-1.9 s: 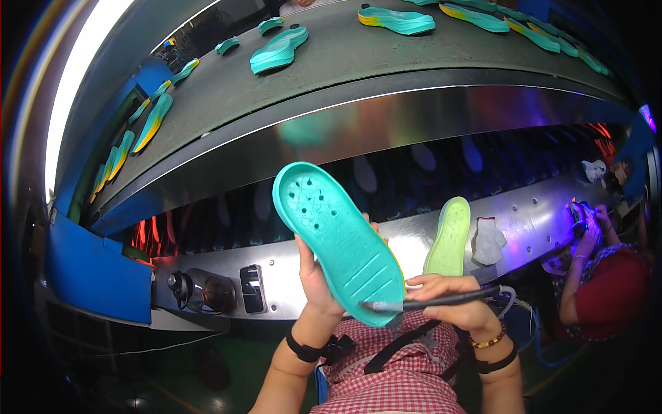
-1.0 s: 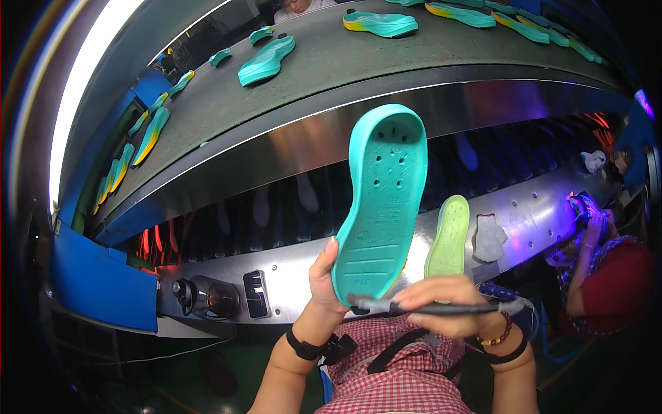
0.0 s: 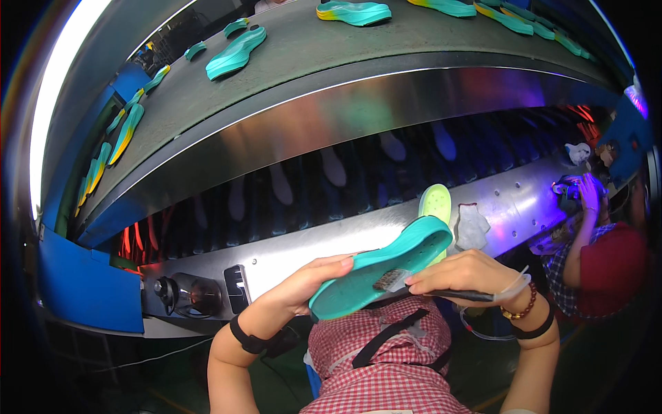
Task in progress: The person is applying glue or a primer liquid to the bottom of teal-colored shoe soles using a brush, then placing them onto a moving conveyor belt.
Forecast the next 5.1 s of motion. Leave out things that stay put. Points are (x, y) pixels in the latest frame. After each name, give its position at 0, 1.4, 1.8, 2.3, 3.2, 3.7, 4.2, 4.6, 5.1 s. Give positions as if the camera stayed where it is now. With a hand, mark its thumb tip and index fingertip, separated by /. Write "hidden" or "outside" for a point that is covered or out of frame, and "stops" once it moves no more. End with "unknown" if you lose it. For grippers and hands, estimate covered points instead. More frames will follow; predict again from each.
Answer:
black-handled glue brush: (434, 290) (443, 247) (447, 249) (443, 247) (384, 271) (402, 295) (409, 298) (425, 289) (413, 291)
teal and yellow shoe sole: (381, 269) (151, 107) stops
teal and yellow shoe sole: (236, 53) (236, 53) (221, 55) (227, 199) (372, 258) (369, 264) (318, 240) (312, 238) (381, 219)
left hand: (350, 260)/(370, 260) (156, 103)/(176, 96) (243, 78)/(228, 73) (217, 259)/(248, 216) (327, 246)/(369, 233) (322, 243)/(374, 231) (264, 243)/(323, 215) (252, 241)/(320, 207) (328, 247)/(366, 236)
right hand: (439, 299)/(416, 293) (445, 253)/(437, 238) (446, 252)/(445, 251) (469, 236)/(444, 236) (378, 273)/(375, 261) (391, 304)/(377, 291) (402, 309)/(392, 296) (409, 303)/(400, 290) (406, 313)/(397, 300)

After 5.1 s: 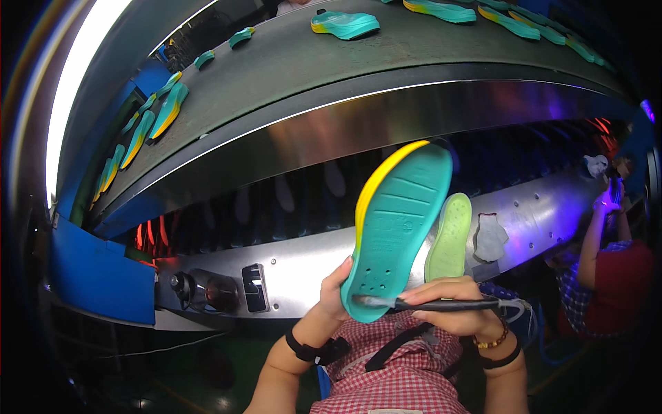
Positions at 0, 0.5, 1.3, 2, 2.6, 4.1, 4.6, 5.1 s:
black-handled glue brush: (424, 304) (452, 321) (451, 314) (428, 292) (432, 297) (447, 315) (466, 289) (436, 280)
teal and yellow shoe sole: (397, 230) (409, 287) (377, 271) (361, 266) (344, 242) (422, 279) (406, 275) (416, 241)
left hand: (343, 255)/(381, 246) (381, 273)/(404, 287) (318, 255)/(352, 260) (309, 249)/(369, 231) (295, 238)/(355, 213) (400, 269)/(417, 274) (379, 268)/(396, 271) (375, 244)/(404, 243)
right hand: (416, 326)/(407, 313) (444, 329)/(428, 323) (446, 324)/(437, 312) (414, 307)/(408, 292) (429, 312)/(422, 297) (454, 323)/(428, 325) (464, 301)/(442, 295) (428, 284)/(421, 273)

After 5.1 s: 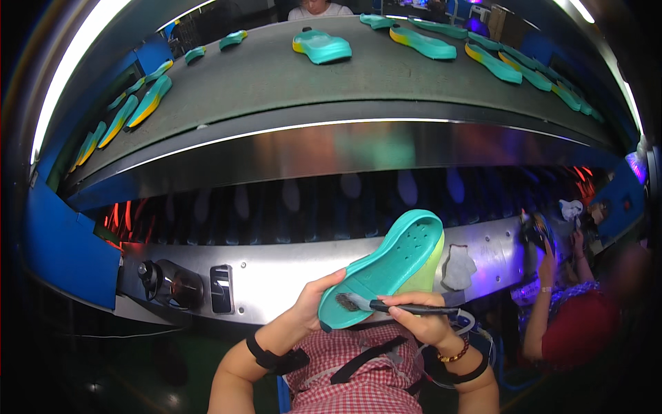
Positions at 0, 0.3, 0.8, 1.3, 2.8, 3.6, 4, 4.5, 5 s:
black-handled glue brush: (398, 307) (412, 282) (388, 285) (436, 272) (453, 285) (420, 280) (379, 296) (399, 319) (405, 333)
teal and yellow shoe sole: (383, 269) (366, 269) (364, 276) (363, 276) (179, 91) stops
teal and yellow shoe sole: (322, 46) (322, 46) (322, 46) (322, 46) (323, 61) (364, 284) (356, 272) (364, 282) (325, 259)
left hand: (344, 267)/(370, 267) (342, 271)/(364, 267) (347, 271)/(367, 270) (326, 278)/(352, 278) (313, 67)/(295, 69) (321, 269)/(370, 269) (318, 261)/(358, 253) (316, 261)/(367, 253) (263, 260)/(333, 236)
right hand: (390, 310)/(384, 299) (403, 281)/(403, 272) (376, 290)/(383, 269) (438, 271)/(427, 261) (452, 289)/(453, 278) (414, 283)/(412, 272) (374, 299)/(371, 287) (387, 319)/(378, 305) (398, 336)/(390, 323)

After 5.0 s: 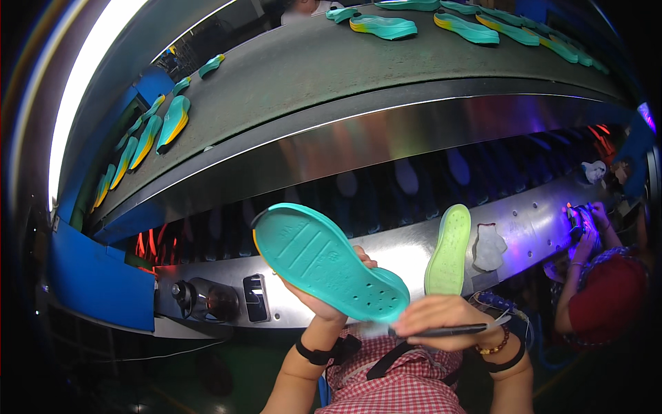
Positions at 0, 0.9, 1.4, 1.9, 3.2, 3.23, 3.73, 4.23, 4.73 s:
black-handled glue brush: (422, 331) (428, 315) (455, 320) (457, 316) (434, 317) (435, 327) (436, 313) (449, 304) (457, 321)
teal and yellow shoe sole: (329, 264) (410, 248) (416, 290) (394, 281) (356, 258) (356, 256) (377, 230) (390, 218) (434, 266)
left hand: (275, 270)/(339, 238) (356, 274)/(388, 259) (385, 283)/(405, 289) (341, 272)/(369, 274) (300, 254)/(358, 227) (297, 253)/(357, 225) (333, 262)/(384, 235) (341, 249)/(385, 229) (393, 260)/(415, 262)
right hand: (416, 335)/(405, 323) (421, 327)/(411, 313) (448, 329)/(429, 327) (452, 318)/(443, 311) (430, 320)/(424, 307) (431, 333)/(422, 322) (431, 315)/(424, 301) (438, 316)/(429, 304) (453, 326)/(434, 324)

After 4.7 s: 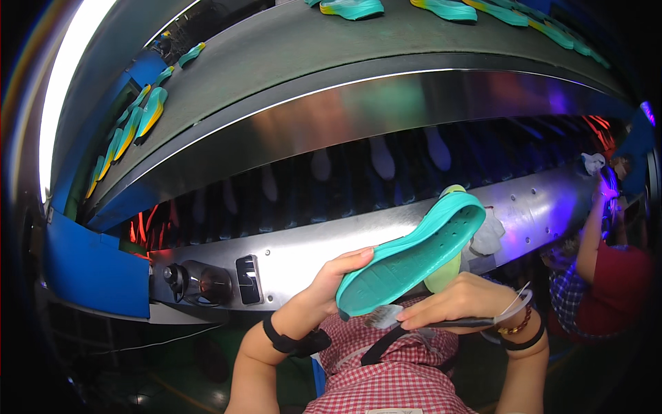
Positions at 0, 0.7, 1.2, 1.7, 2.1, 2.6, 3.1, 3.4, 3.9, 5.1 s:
black-handled glue brush: (432, 322) (451, 293) (428, 281) (420, 236) (408, 261) (454, 232) (479, 244) (476, 243) (452, 255) (452, 248)
teal and yellow shoe sole: (411, 257) (392, 265) (401, 236) (390, 241) (388, 242) (388, 239) (254, 140) (174, 100) stops
left hand: (365, 248)/(392, 251) (359, 256)/(377, 256) (357, 241)/(387, 236) (368, 246)/(387, 240) (367, 244)/(386, 238) (350, 245)/(380, 242) (191, 185)/(243, 158) (155, 128)/(185, 105) (266, 110)/(254, 100) (273, 36)/(283, 13)
right hand: (428, 327)/(406, 323) (455, 297)/(433, 293) (417, 284)/(413, 274) (409, 245)/(415, 226) (398, 269)/(402, 249) (451, 230)/(440, 222) (516, 240)/(493, 238) (509, 244)/(488, 241) (478, 255)/(460, 252) (463, 246)/(445, 239)

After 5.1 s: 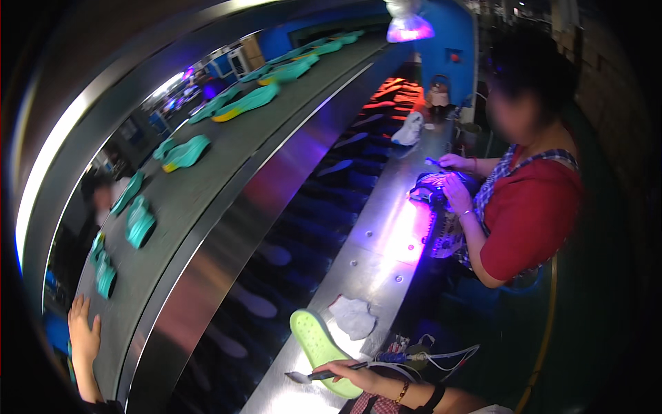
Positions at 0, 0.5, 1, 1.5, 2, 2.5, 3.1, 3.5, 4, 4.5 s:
black-handled glue brush: (324, 374) (326, 374) (327, 365) (334, 364) (292, 387) outside outside outside outside outside
teal and yellow shoe sole: (106, 277) (105, 274) (119, 388) (279, 412) (300, 406) outside outside outside outside (238, 406)
left hand: (92, 323)/(83, 299) (97, 293)/(80, 260) (141, 406)/(103, 381) outside/(286, 402) outside/(289, 391) outside/(257, 404) outside/(247, 410) outside outside outside
right hand: (329, 366)/(314, 371) (321, 367)/(309, 368) (320, 372)/(315, 363) (335, 369)/(327, 360) (290, 393)/(282, 386) outside outside outside outside outside

